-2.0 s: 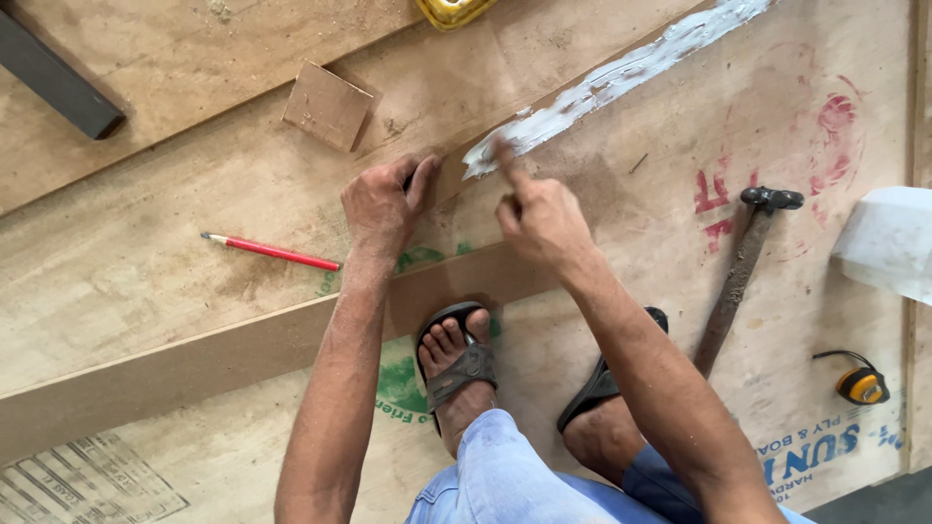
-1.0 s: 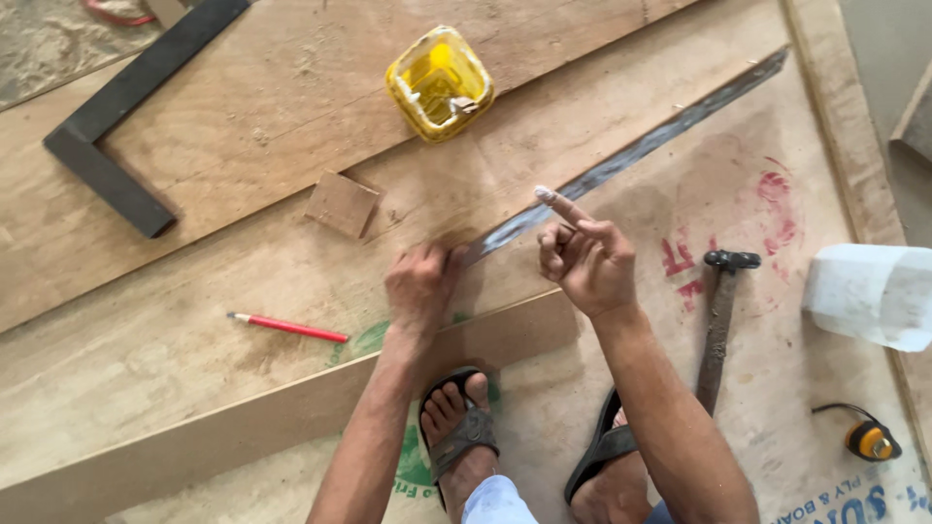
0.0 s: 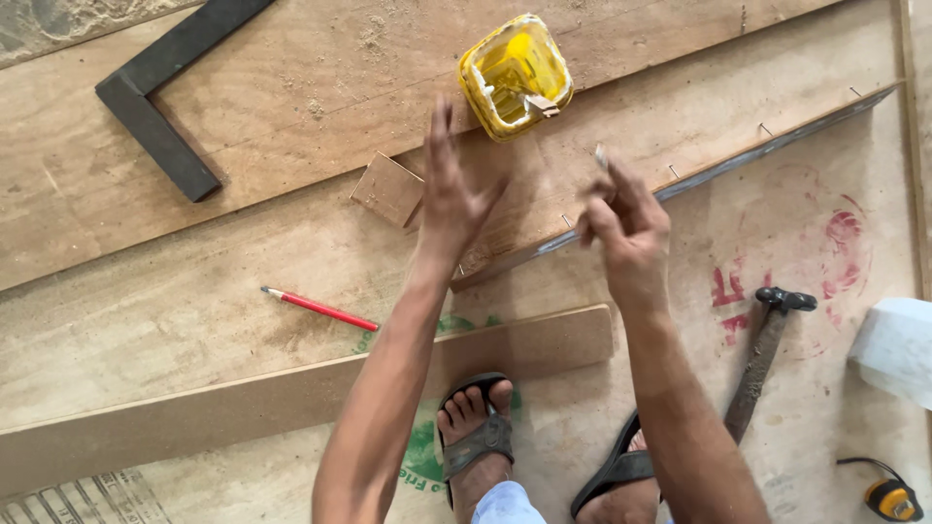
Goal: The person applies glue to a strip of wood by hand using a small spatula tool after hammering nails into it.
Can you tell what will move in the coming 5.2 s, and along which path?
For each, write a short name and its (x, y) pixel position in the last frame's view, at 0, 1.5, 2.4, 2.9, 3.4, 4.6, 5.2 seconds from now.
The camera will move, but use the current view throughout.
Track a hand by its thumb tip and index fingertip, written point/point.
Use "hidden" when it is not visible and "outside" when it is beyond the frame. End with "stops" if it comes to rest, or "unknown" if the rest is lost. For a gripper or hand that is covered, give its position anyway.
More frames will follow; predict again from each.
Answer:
yellow plastic glue tub: (515, 77) (473, 157) (539, 295) (541, 339) (407, 277) (402, 305) (418, 289)
small metal spatula: (539, 105) (540, 268) (475, 126) (430, 127) (622, 161) (444, 334) (476, 338)
left hand: (514, 175)/(440, 107) (516, 194)/(368, 182) (523, 326)/(462, 285) (525, 337)/(494, 294) (414, 271)/(366, 232) (393, 315)/(397, 242) (411, 277)/(392, 243)
right hand: (591, 196)/(604, 145) (563, 306)/(600, 287) (582, 123)/(582, 77) (514, 156)/(499, 121) (673, 211)/(662, 194) (501, 384)/(453, 333) (492, 370)/(463, 326)

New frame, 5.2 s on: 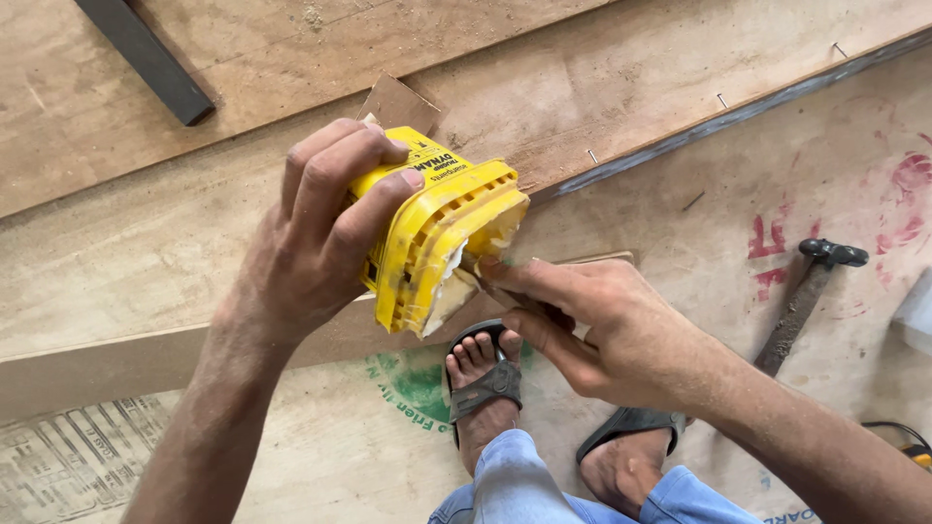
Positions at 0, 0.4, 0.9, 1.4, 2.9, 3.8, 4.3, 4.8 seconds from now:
long wood strip with nails and white glue: (731, 116) (731, 116) (731, 116) (731, 116) (736, 74) (723, 76) (765, 53) (683, 84)
yellow plastic glue tub: (437, 229) (467, 211) (482, 194) (426, 119) (405, 20) stops
small metal spatula: (498, 288) (518, 284) (519, 292) (502, 231) (587, 117) (529, 204) (546, 64) hidden
left hand: (428, 216)/(410, 172) (447, 200)/(441, 164) (474, 187)/(448, 159) (428, 109)/(361, 90) (463, 150)/(482, 175) (451, 139)/(473, 180) (452, 154)/(469, 169) (453, 159)/(475, 184)
right hand: (512, 324)/(483, 274) (527, 316)/(499, 261) (530, 328)/(493, 270) (576, 281)/(542, 252) (569, 189)/(587, 159) (559, 276)/(553, 241) (622, 110)/(639, 107) unknown

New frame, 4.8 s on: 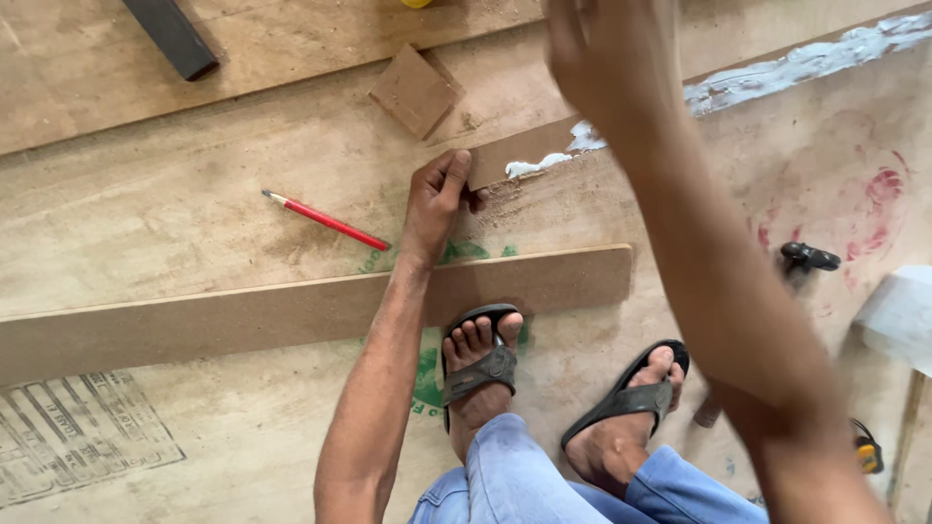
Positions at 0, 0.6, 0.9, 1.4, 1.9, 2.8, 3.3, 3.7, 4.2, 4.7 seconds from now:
long wood strip with nails and white glue: (706, 95) (732, 97) (727, 95) (725, 92) (719, 94) (710, 104) (720, 101) stops
left hand: (465, 151)/(484, 178) (462, 154)/(483, 177) (459, 154)/(491, 173) (467, 163)/(493, 164) (467, 163)/(491, 162) (434, 150)/(490, 174) (458, 159)/(495, 169) (472, 171)/(494, 156) (467, 170)/(488, 157) (467, 173)/(486, 161)

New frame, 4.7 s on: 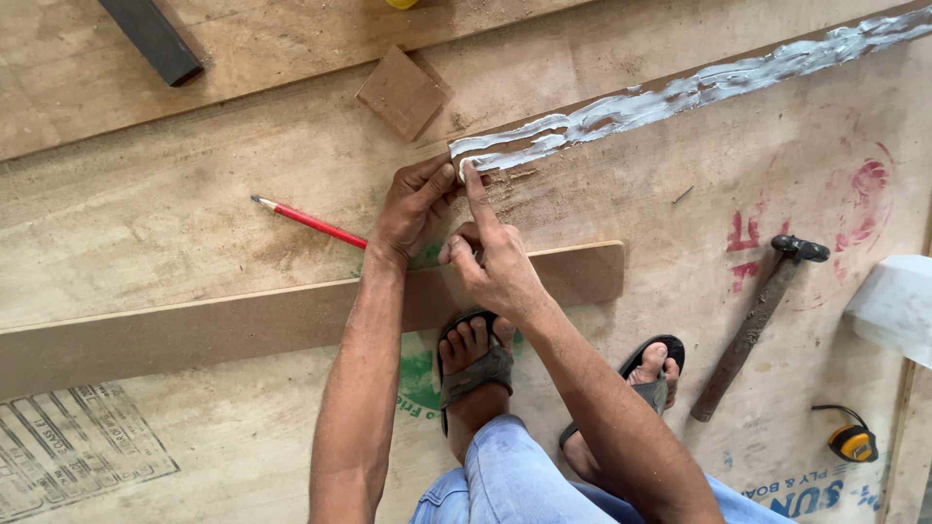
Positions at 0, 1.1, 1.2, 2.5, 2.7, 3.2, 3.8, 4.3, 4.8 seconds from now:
right hand: (458, 240)/(475, 159) (478, 227)/(501, 145) (475, 230)/(496, 148) (480, 219)/(494, 147) (535, 194)/(573, 126) (570, 183)/(626, 113) (541, 205)/(571, 144) (555, 185)/(589, 118) (549, 189)/(579, 127)

